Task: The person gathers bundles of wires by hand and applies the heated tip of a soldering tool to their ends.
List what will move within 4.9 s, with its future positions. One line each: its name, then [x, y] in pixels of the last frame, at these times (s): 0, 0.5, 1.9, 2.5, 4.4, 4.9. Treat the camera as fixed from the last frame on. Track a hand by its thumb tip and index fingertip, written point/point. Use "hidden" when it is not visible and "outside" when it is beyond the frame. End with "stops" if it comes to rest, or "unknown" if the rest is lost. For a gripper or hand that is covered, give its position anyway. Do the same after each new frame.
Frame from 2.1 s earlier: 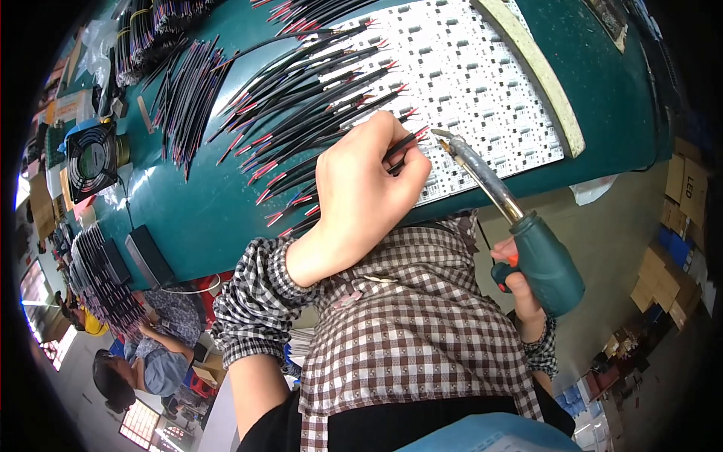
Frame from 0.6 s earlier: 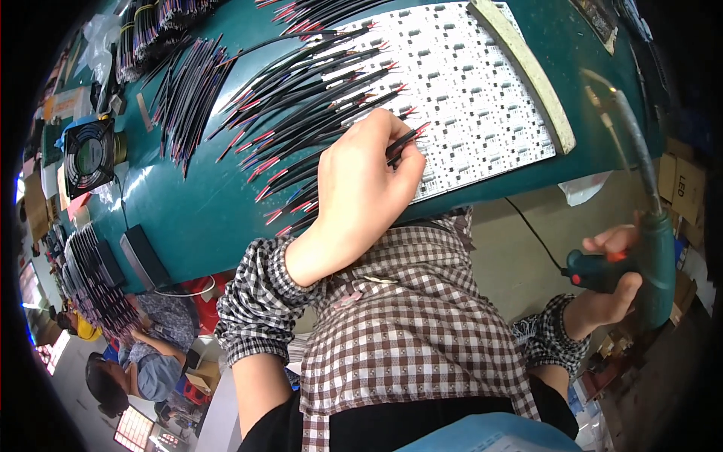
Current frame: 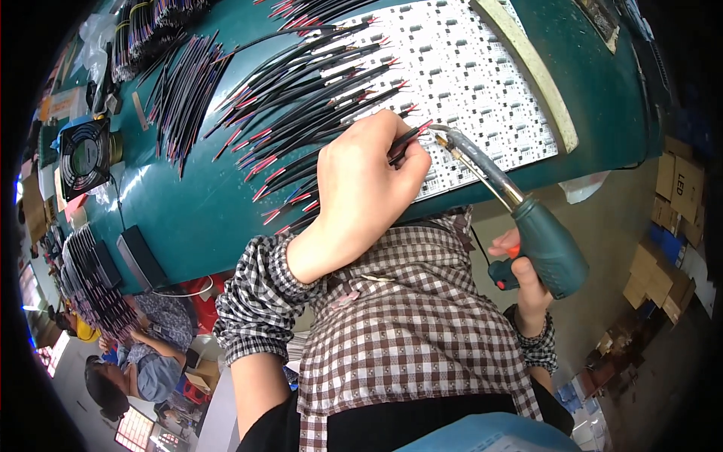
green soldering gun: [537, 226] [533, 227] [566, 227] [556, 233] [525, 253] [525, 255]
black wire with red tips: hidden hidden hidden [386, 155] [401, 175] [401, 176]
left hand: [410, 147]/[399, 145] [408, 144]/[395, 142] [377, 161]/[386, 126] [395, 155]/[394, 146] [411, 175]/[406, 174] unknown
right hand: [513, 263]/[502, 233] [506, 265]/[498, 240] [552, 260]/[533, 234] [540, 269]/[522, 235] [484, 291]/[505, 244] [486, 293]/[501, 253]

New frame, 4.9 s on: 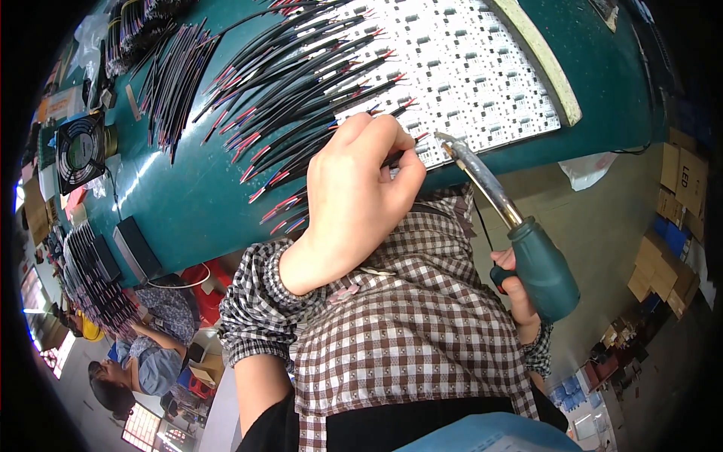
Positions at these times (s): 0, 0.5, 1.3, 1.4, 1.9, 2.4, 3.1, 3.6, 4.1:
black wire with red tips: [395, 156] [395, 156] [396, 155] [397, 154] [411, 145] [403, 159] stops
right hand: [490, 283]/[505, 240] [482, 282]/[502, 243] [493, 285]/[519, 225] [491, 285]/[516, 225] [498, 283]/[521, 223] [493, 285]/[517, 225] [486, 283]/[514, 224] [483, 280]/[503, 238] [501, 285]/[524, 221]

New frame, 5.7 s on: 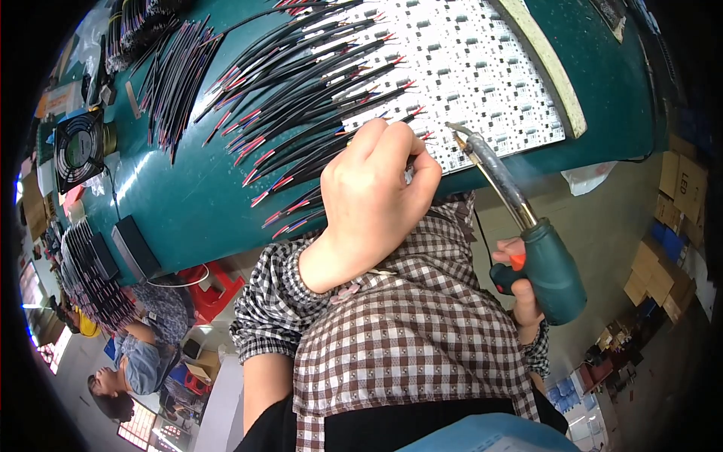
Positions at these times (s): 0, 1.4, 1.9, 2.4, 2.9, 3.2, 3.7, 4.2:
green soldering gun: [544, 244] [633, 215] [634, 204] [631, 205] [628, 218] [625, 214] [599, 233] [559, 254]
black wire with red tips: [410, 160] [354, 191] [354, 191] [354, 191] [354, 191] [354, 191] hidden hidden
black wire with red tips: hidden hidden hidden hidden outside outside [390, 179] [405, 171]
left hand: [417, 152]/[411, 159] [205, 340]/[277, 320] outside [231, 10]/outside outside outside [414, 176]/[411, 166] [421, 168]/[409, 164]
right hand: [503, 288]/[514, 232] [635, 239]/[619, 180] [636, 234]/[617, 176] [633, 236]/[615, 176] [628, 246]/[616, 183] [625, 243]/[609, 180] [593, 274]/[575, 199] [543, 295]/[537, 227]

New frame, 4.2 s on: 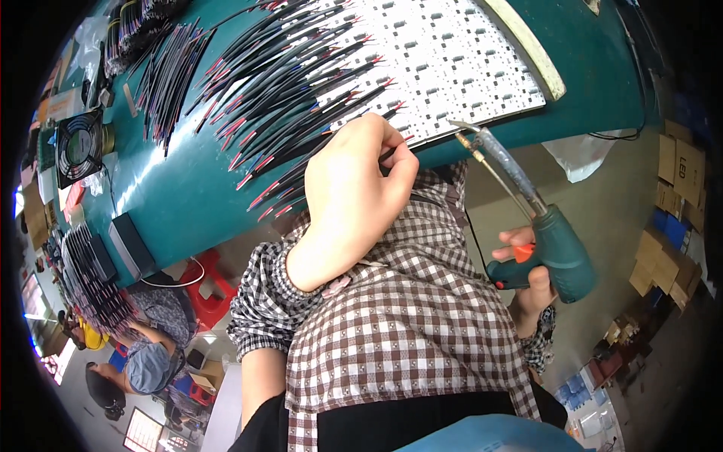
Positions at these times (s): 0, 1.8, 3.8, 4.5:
green soldering gun: [554, 234] [526, 247] [525, 243] [527, 241]
right hand: [540, 277]/[529, 209] [489, 289]/[497, 241] [491, 283]/[497, 237] [484, 283]/[504, 225]

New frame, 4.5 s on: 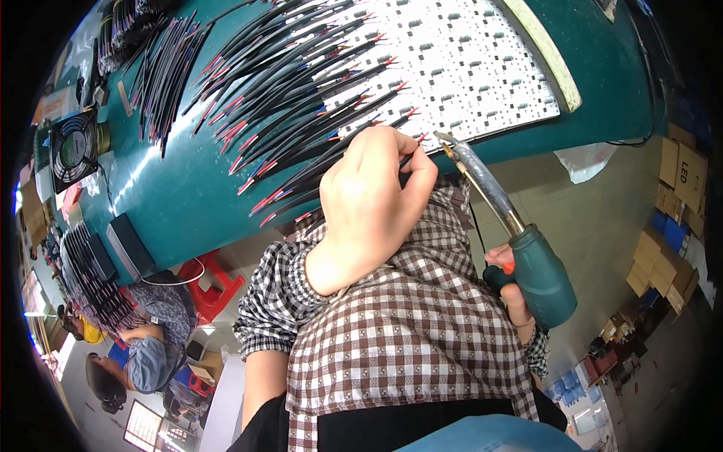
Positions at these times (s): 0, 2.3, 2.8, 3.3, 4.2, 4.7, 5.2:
green soldering gun: [533, 251] hidden hidden hidden [633, 104] [632, 99] [630, 98]
black wire with red tips: [404, 160] [353, 200] stops

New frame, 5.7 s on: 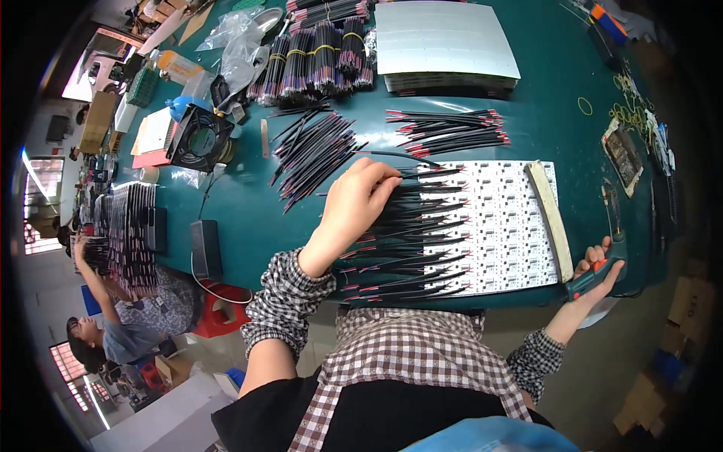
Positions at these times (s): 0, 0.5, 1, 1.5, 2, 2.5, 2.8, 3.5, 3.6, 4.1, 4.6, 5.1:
green soldering gun: [615, 253] [614, 257] [619, 248] [612, 250] [612, 255] [626, 279] [628, 280] [620, 272] [617, 272] [616, 274] [601, 241] [575, 237]
bunch of black wires with blue and red tips: [314, 153] [314, 153] [314, 153] [314, 153] [314, 153] [314, 153] [314, 153] [316, 147] [291, 153] [265, 204] [424, 165] [444, 163]
left hand: [395, 184]/[391, 177] [413, 186]/[410, 179] [412, 178]/[415, 171] [373, 204]/[379, 190] [336, 183]/[337, 167] [314, 160]/[310, 144] [315, 151]/[309, 135] [316, 149]/[310, 137] [295, 145]/[292, 136] [257, 171]/[264, 158] [453, 175]/[448, 171] [451, 168]/[442, 160]
right hand: [622, 262]/[605, 234] [629, 261]/[614, 238] [628, 249]/[613, 223] [622, 256]/[605, 232] [621, 267]/[603, 236] [631, 295]/[618, 260] [631, 296]/[618, 265] [621, 289]/[608, 256] [621, 289]/[607, 256] [622, 289]/[604, 254] [601, 263]/[590, 226] [570, 258]/[559, 228]

